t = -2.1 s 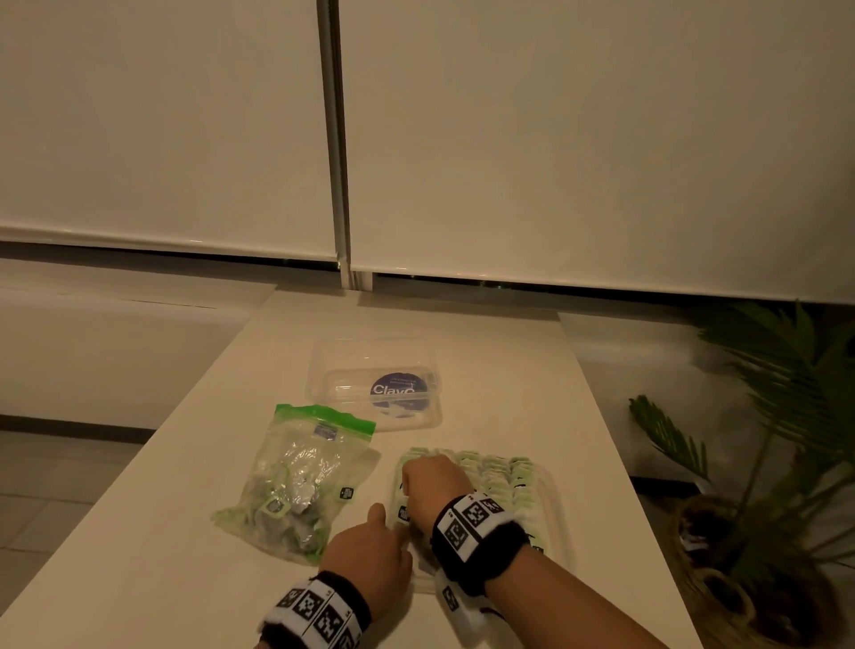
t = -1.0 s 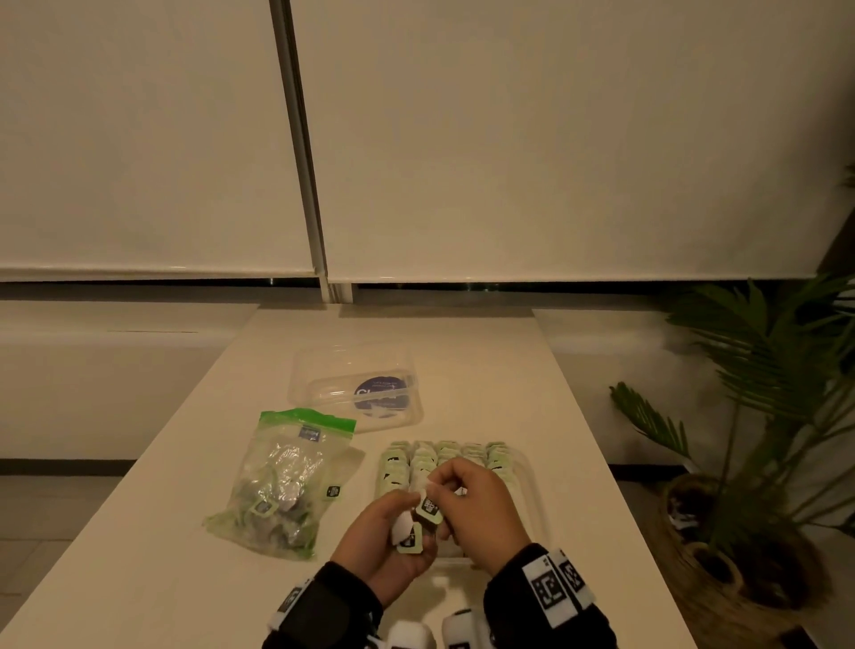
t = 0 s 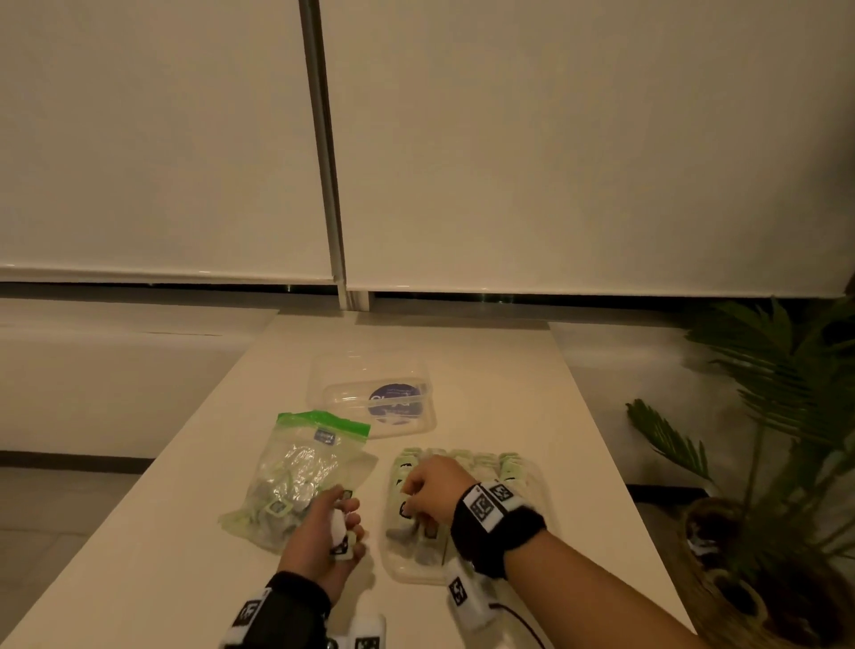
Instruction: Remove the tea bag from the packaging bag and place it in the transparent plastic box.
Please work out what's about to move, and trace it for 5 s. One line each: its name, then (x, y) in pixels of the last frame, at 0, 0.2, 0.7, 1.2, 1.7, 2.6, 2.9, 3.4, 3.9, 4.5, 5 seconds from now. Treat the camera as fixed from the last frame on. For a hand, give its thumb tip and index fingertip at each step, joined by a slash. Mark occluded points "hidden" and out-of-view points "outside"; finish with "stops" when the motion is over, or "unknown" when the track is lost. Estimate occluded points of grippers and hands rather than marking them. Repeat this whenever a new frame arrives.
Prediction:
tea bag with green tag: (341, 534) (338, 525) (369, 502) (406, 494) (410, 485) (421, 483) (434, 484) (444, 468) (441, 514) (434, 511) (427, 492)
left hand: (343, 488)/(354, 501) (338, 501)/(359, 504) (375, 504)/(363, 492) (402, 481)/(421, 477) (424, 513)/(421, 480) (452, 497)/(442, 480) (429, 477)/(431, 492) (434, 515)/(438, 518) (439, 501)/(439, 509) (417, 475)/(414, 475) (418, 478)/(414, 486)
right hand: (406, 510)/(404, 499) (397, 510)/(404, 496) (382, 486)/(396, 499) (403, 490)/(411, 488) (431, 476)/(433, 478) (423, 466)/(419, 485) (427, 488)/(423, 490) (454, 442)/(439, 454) (437, 484)/(419, 488) (444, 486)/(444, 494) (437, 464)/(435, 479)

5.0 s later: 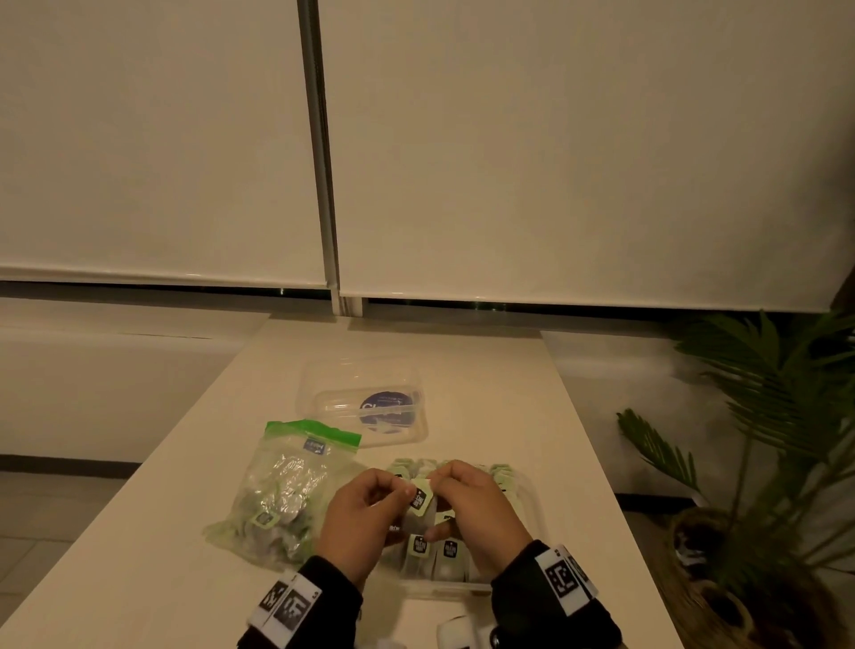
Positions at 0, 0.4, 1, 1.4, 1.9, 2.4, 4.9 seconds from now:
tea bag with green tag: (419, 507) (398, 528) (390, 540) (390, 535) (388, 529) hidden hidden
left hand: (410, 491)/(406, 500) (388, 514)/(386, 505) (390, 587)/(402, 582) (395, 607)/(380, 609) (405, 572)/(394, 575) (414, 553)/(399, 555) (295, 435)/(311, 420)
right hand: (429, 478)/(428, 493) (404, 513)/(409, 511) (405, 520)/(405, 529) (407, 507)/(405, 516) (518, 507)/(531, 480) (548, 544)/(540, 494) (360, 600)/(361, 585)

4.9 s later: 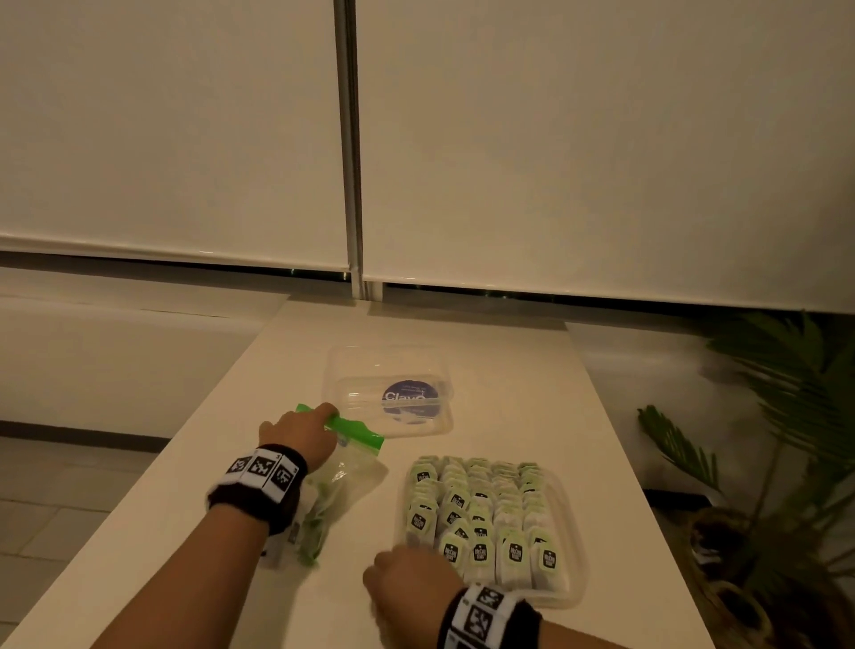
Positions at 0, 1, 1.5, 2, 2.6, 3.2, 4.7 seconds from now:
clear zip bag with green seal: (325, 484) (338, 484) (347, 483) (327, 479) (324, 503) (353, 518) (353, 518)
bunch of tea bags: (301, 522) (301, 485) (336, 479) (347, 475) (415, 404) (497, 363) (432, 520)
left hand: (324, 426)/(338, 410) (295, 433)/(302, 388) (290, 485)/(306, 465) (279, 515)/(299, 504) (256, 508)/(254, 500) (438, 408)/(464, 412) (447, 500)/(455, 483)
right hand: (393, 598)/(393, 582) (382, 486)/(353, 480) (357, 470)/(342, 445) (348, 455)/(333, 446) (420, 403)/(414, 387) (506, 354)/(480, 330) (518, 490)/(513, 455)

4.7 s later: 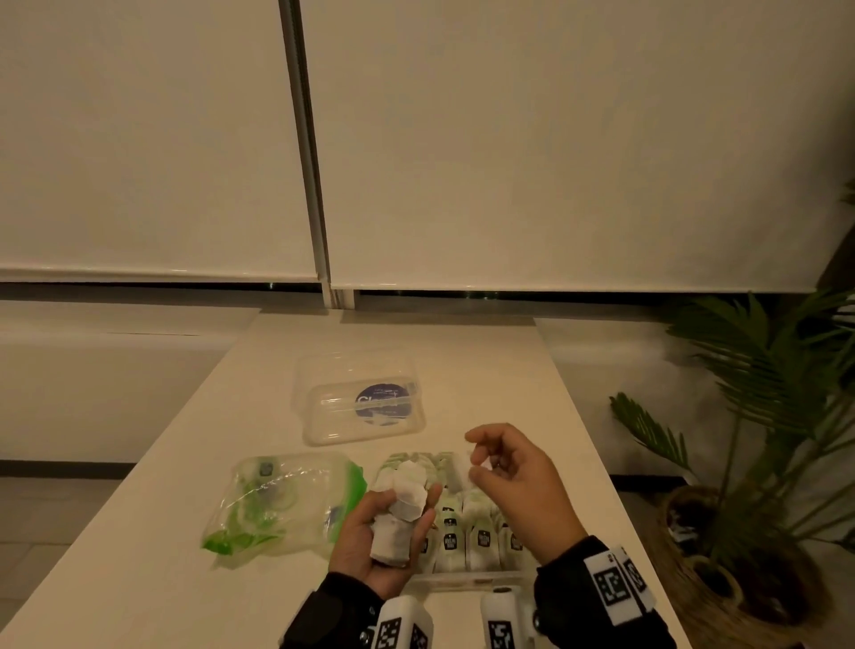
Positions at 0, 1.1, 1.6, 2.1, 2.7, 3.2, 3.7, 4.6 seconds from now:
bunch of tea bags: (397, 513) (436, 530) (404, 549) (401, 535) (361, 483) (377, 502) (379, 543) (347, 575)
tea bag with green tag: hidden (455, 451) (481, 427) (455, 460) (435, 496) (434, 517) (429, 502) (390, 518)
left hand: (408, 491)/(419, 475) (460, 542)/(492, 498) (415, 563)/(450, 507) (416, 560)/(445, 494) (365, 470)/(405, 440) (384, 497)/(425, 466) (380, 549)/(420, 518) (361, 588)/(390, 539)
right hand: (473, 475)/(465, 441) (463, 461)/(458, 440) (490, 423)/(495, 440) (463, 451)/(465, 469) (443, 495)/(437, 496) (421, 490)/(438, 523) (432, 480)/(438, 493) (394, 509)/(383, 500)

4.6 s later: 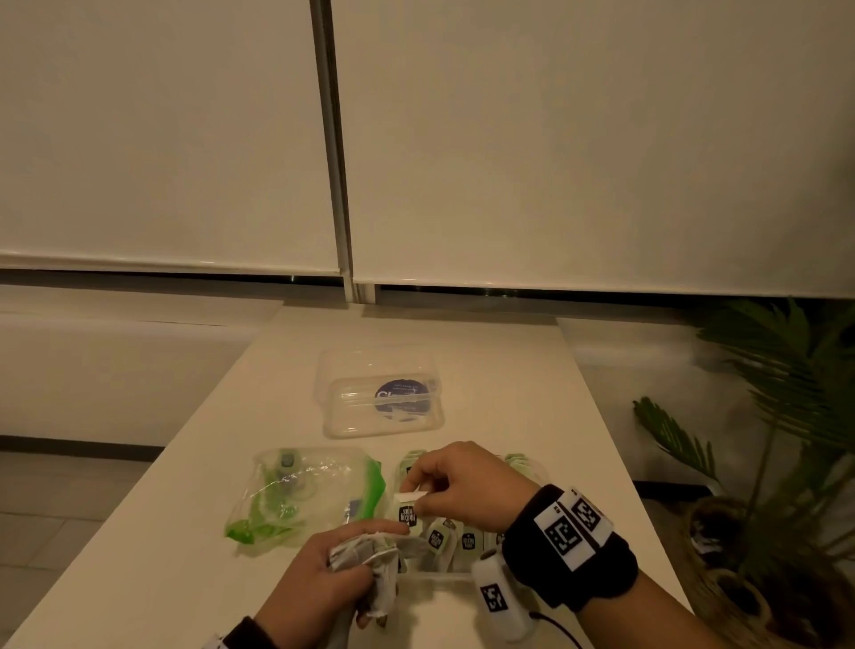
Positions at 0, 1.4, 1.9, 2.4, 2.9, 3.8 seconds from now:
bunch of tea bags: (366, 570) (350, 567) (362, 555) (320, 565) (343, 569) (380, 575)
tea bag with green tag: (409, 515) (398, 495) (406, 501) (408, 505) (399, 527) (410, 507)
left hand: (380, 583)/(409, 536) (379, 575)/(388, 538) (388, 545)/(404, 510) (343, 578)/(362, 532) unknown
right hand: (414, 506)/(403, 497) (414, 475)/(405, 481) (424, 477)/(408, 486) (429, 483)/(426, 485) (417, 516)/(415, 529) (415, 501)/(402, 498)

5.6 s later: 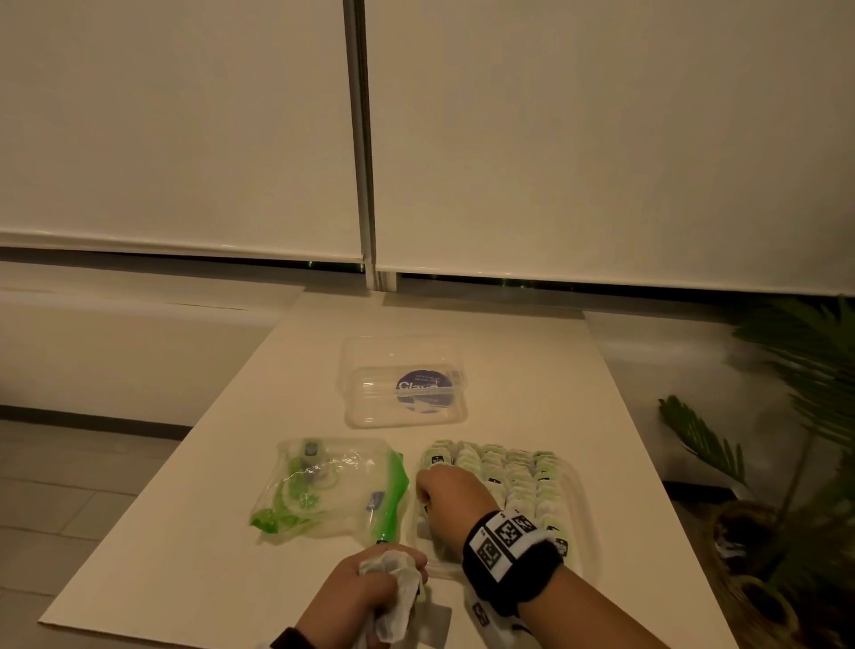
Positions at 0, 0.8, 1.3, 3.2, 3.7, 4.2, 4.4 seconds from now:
bunch of tea bags: (391, 591) (346, 566) (409, 556) hidden (461, 554) (454, 569) (432, 531)
tea bag with green tag: (423, 515) (448, 522) (448, 522) (448, 522) hidden hidden hidden
tea bag with green tag: (434, 622) (432, 623) (511, 557) (602, 420) (595, 438) (598, 443) (576, 501)
left hand: (402, 581)/(408, 521) (362, 582)/(379, 505) (452, 581)/(425, 560) unknown
right hand: (439, 504)/(428, 496) (443, 618)/(432, 580) (506, 553)/(498, 533) (574, 403)/(592, 405) (545, 408)/(559, 413) (541, 409)/(550, 410) (522, 460)/(517, 460)

